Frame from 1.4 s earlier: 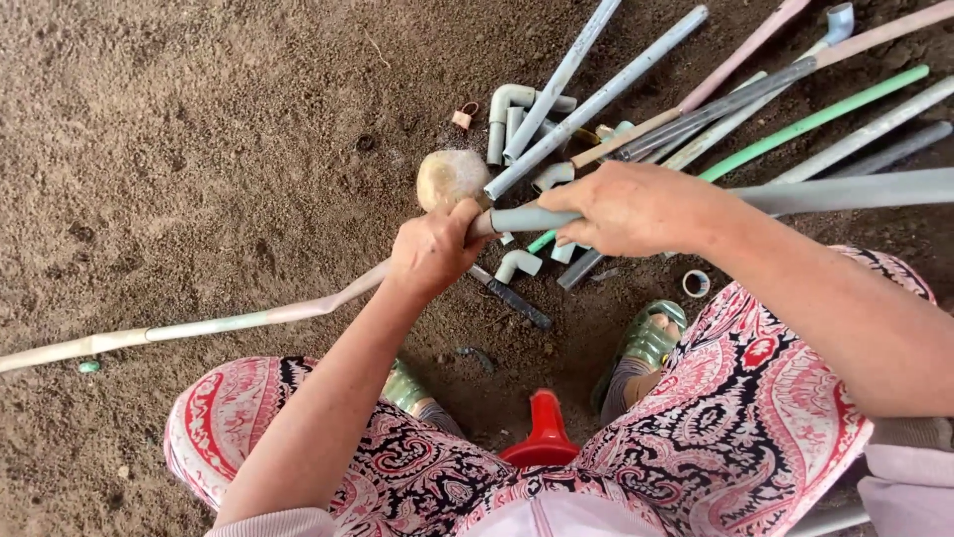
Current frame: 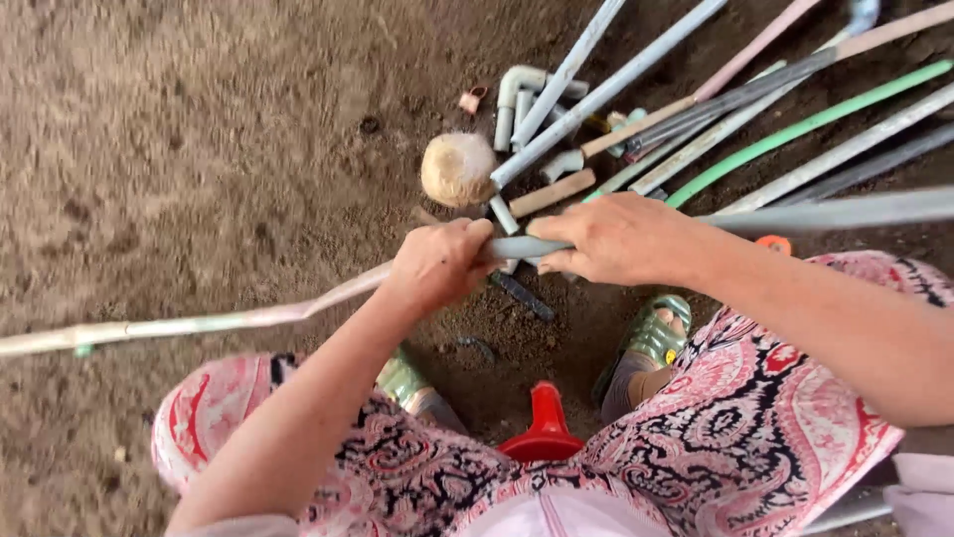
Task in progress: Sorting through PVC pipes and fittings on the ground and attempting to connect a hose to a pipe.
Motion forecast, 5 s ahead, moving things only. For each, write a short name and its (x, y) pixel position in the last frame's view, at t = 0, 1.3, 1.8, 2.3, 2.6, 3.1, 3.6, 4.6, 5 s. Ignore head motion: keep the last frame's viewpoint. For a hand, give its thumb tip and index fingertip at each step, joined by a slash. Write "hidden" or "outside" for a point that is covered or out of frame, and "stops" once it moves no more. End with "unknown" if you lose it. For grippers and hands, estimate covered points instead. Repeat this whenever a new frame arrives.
long whitish bent hose: (209, 324) (64, 355) (60, 353) outside outside (160, 290) (225, 287) (205, 301) (255, 282)
long blue-grey pipe: (730, 222) (573, 172) (566, 205) (519, 196) (463, 232) (384, 241) (407, 219) (393, 217) (404, 230)
black-handled knife: (510, 285) (510, 285) (510, 285) (510, 285) (510, 285) (510, 285) (510, 285) (519, 261) (793, 161)
left hand: (495, 264)/(483, 253) (460, 228)/(451, 215) (440, 240)/(439, 230) (324, 232)/(327, 225) (421, 247)/(407, 220) (434, 246)/(422, 227) (445, 230)/(441, 213) (437, 232)/(436, 216) (447, 244)/(442, 228)

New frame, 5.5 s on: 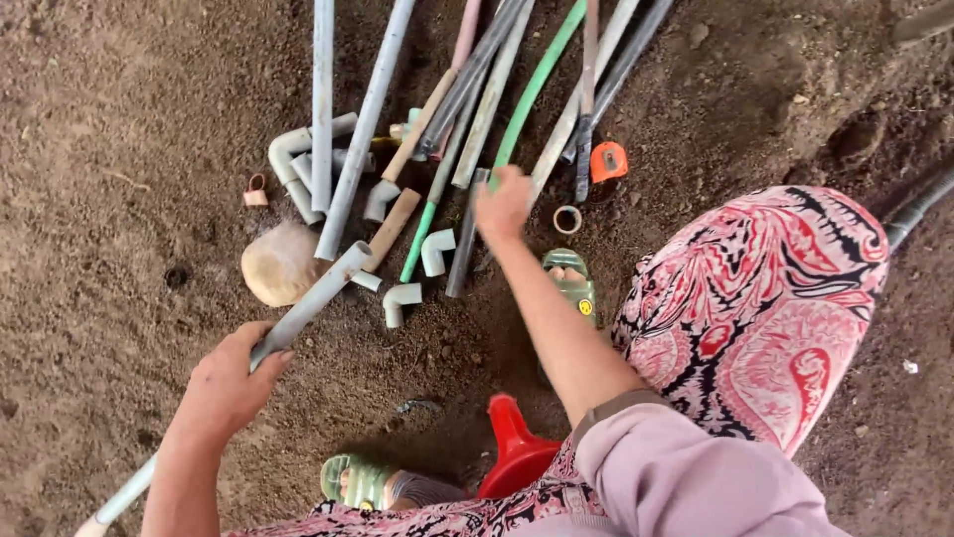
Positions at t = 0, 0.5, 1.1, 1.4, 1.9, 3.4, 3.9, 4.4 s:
long whitish bent hose: (89, 528) outside outside outside outside outside outside outside
long blue-grey pipe: (238, 370) (236, 372) (241, 367) (233, 361) (202, 370) (173, 383) (205, 355) (191, 377)
beige pipe with blue elbow: (493, 90) (493, 90) (509, 86) (492, 60) outside outside (423, 59) (420, 95)
left hand: (288, 356)/(279, 335) (288, 362)/(276, 337) (289, 348)/(276, 328) (283, 335)/(270, 318) (240, 334)/(239, 334) (210, 320)/(210, 308) (241, 312)/(234, 289) (219, 331)/(221, 321)
right hand: (481, 184)/(492, 174) (498, 168)/(517, 161) (465, 149)/(502, 136) (428, 127)/(417, 119) outside (245, 130)/(289, 136) unknown

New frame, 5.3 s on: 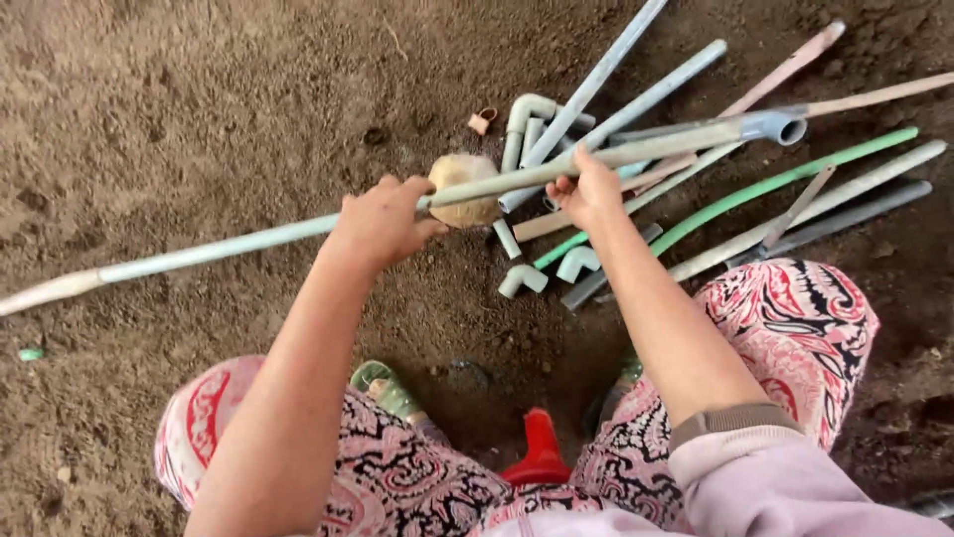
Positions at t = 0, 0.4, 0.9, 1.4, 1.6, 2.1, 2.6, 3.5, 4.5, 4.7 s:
long whitish bent hose: (45, 292) (79, 275) (105, 270) outside stops
beige pipe with blue elbow: (611, 157) (601, 168) (592, 168) (597, 187) stops
dark grey pipe with pink end: (790, 113) (790, 113) (790, 113) (790, 113) (790, 113) (790, 113) (790, 113) (790, 113) (790, 113) (824, 50)
left hand: (444, 229)/(434, 194) (441, 235)/(429, 201) (445, 239)/(434, 206) (447, 243)/(438, 210) (457, 246)/(445, 214) (458, 249)/(447, 220) (457, 244)/(447, 216) (450, 244)/(445, 213) (475, 245)/(461, 218) (471, 252)/(462, 223)
right hand: (579, 147)/(577, 163) (569, 164)/(566, 178) (560, 169)/(560, 195) (561, 213)/(558, 214) (601, 217)/(597, 219) (600, 241)/(600, 242) (613, 237)/(618, 237) (613, 238)/(617, 231) (626, 140)/(628, 128) (618, 158)/(627, 144)

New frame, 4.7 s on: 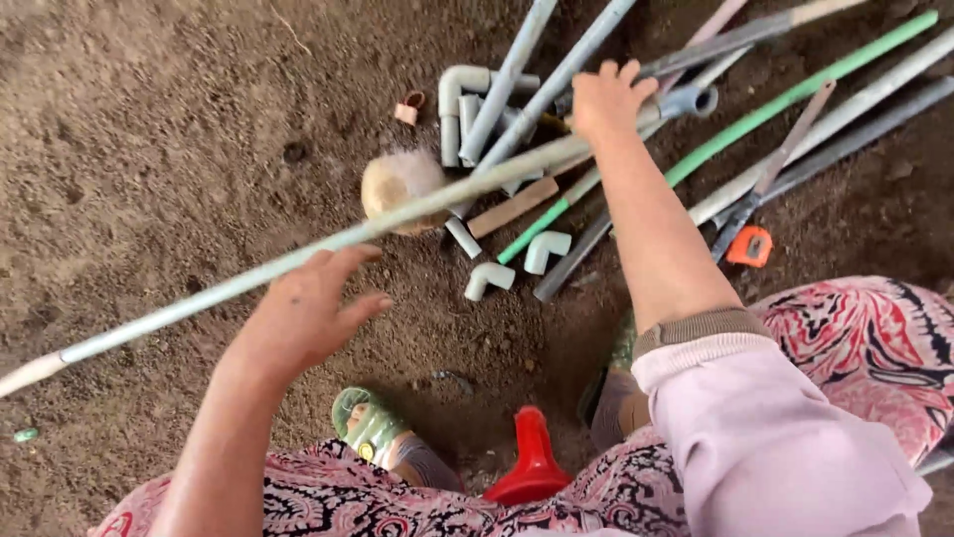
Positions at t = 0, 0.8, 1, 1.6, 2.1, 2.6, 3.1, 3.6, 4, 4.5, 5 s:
dark grey pipe with pink end: (753, 33) (663, 264) (750, 325) (857, 415) (792, 301) (779, 300) (826, 309) (826, 309) (790, 359) (757, 335) (759, 337)
black rubber strip: hidden (380, 159) (400, 156) (365, 177) (382, 151) (377, 148) (402, 176) (406, 161) (374, 183) (361, 213) (372, 199)
left hand: (391, 299)/(382, 259) (368, 234)/(311, 148) (385, 260)/(322, 166) (359, 225)/(352, 199) (355, 222)/(349, 185) (365, 198)/(367, 194) (394, 214)/(385, 231) (375, 196)/(369, 199) (324, 154)/(325, 153) (323, 205)/(333, 127) (307, 152)/(315, 129)
right hand: (574, 118)/(582, 99) (408, 199)/(379, 122) (415, 198)/(401, 122) (387, 215)/(371, 125) (410, 197)/(418, 111) (400, 198)/(398, 116) (450, 201)/(435, 141) (481, 201)/(465, 174) (459, 286)/(423, 231) (423, 284)/(412, 223) (428, 287)/(420, 229)

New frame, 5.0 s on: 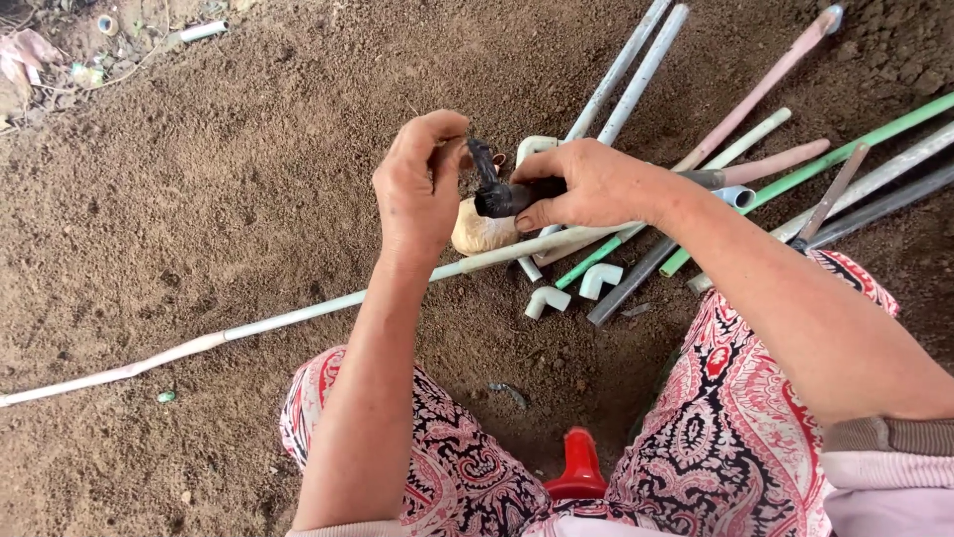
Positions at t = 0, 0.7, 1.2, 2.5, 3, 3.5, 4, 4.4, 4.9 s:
dark grey pipe with pink end: (689, 182) (686, 178) (680, 180) (714, 131) (726, 113) (698, 150) (688, 159) (699, 158) (701, 138)
black rubber strip: (484, 167) (484, 172) (492, 171) (531, 192) (551, 144) (524, 181) (518, 194) (500, 184) (505, 190)
left hand: (453, 139)/(462, 123) (464, 143)/(479, 190) (501, 161)/(488, 148) (522, 262)/(520, 250) (469, 240)/(470, 218) (533, 225)/(501, 187) (517, 212)/(514, 165) (482, 173)/(489, 151) (479, 211)/(482, 202)
right hand: (512, 227)/(508, 199) (512, 233)/(506, 199) (517, 228)/(510, 198) (582, 145)/(583, 116) (602, 125)/(592, 98) (549, 187)/(548, 182) (550, 203)/(542, 196) (543, 213)/(543, 208) (555, 160)/(560, 144)

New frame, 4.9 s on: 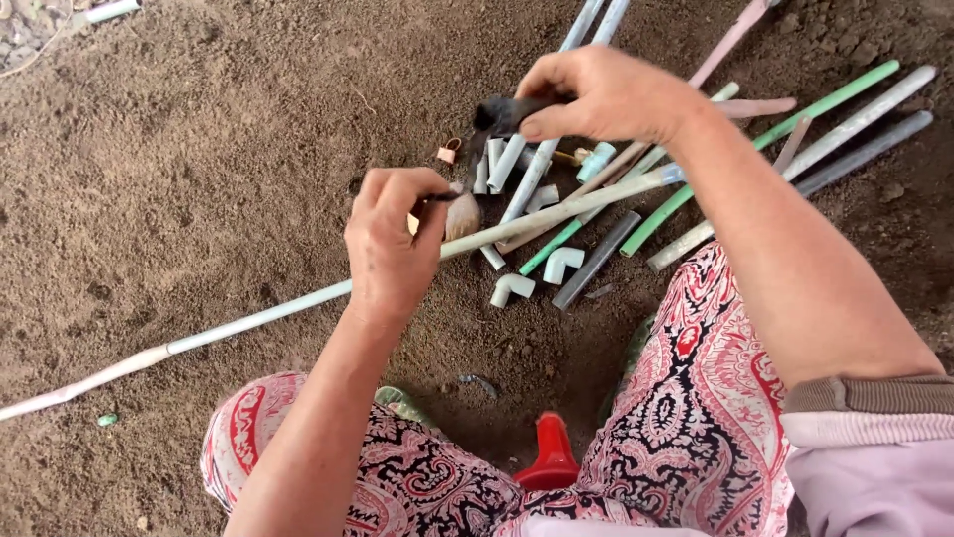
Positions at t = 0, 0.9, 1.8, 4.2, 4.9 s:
dark grey pipe with pink end: (663, 112) (657, 142) (657, 132) (672, 40) (672, 40)
black rubber strip: (465, 172) (483, 185) (410, 188) (501, 205) (484, 203)
left hand: (439, 195)/(441, 185) (486, 198)/(486, 144) (387, 183)/(398, 160) (494, 199)/(484, 187) (469, 195)/(469, 177)
right hand: (516, 138)/(521, 121) (516, 195)/(509, 182) (528, 156)/(487, 144) unknown

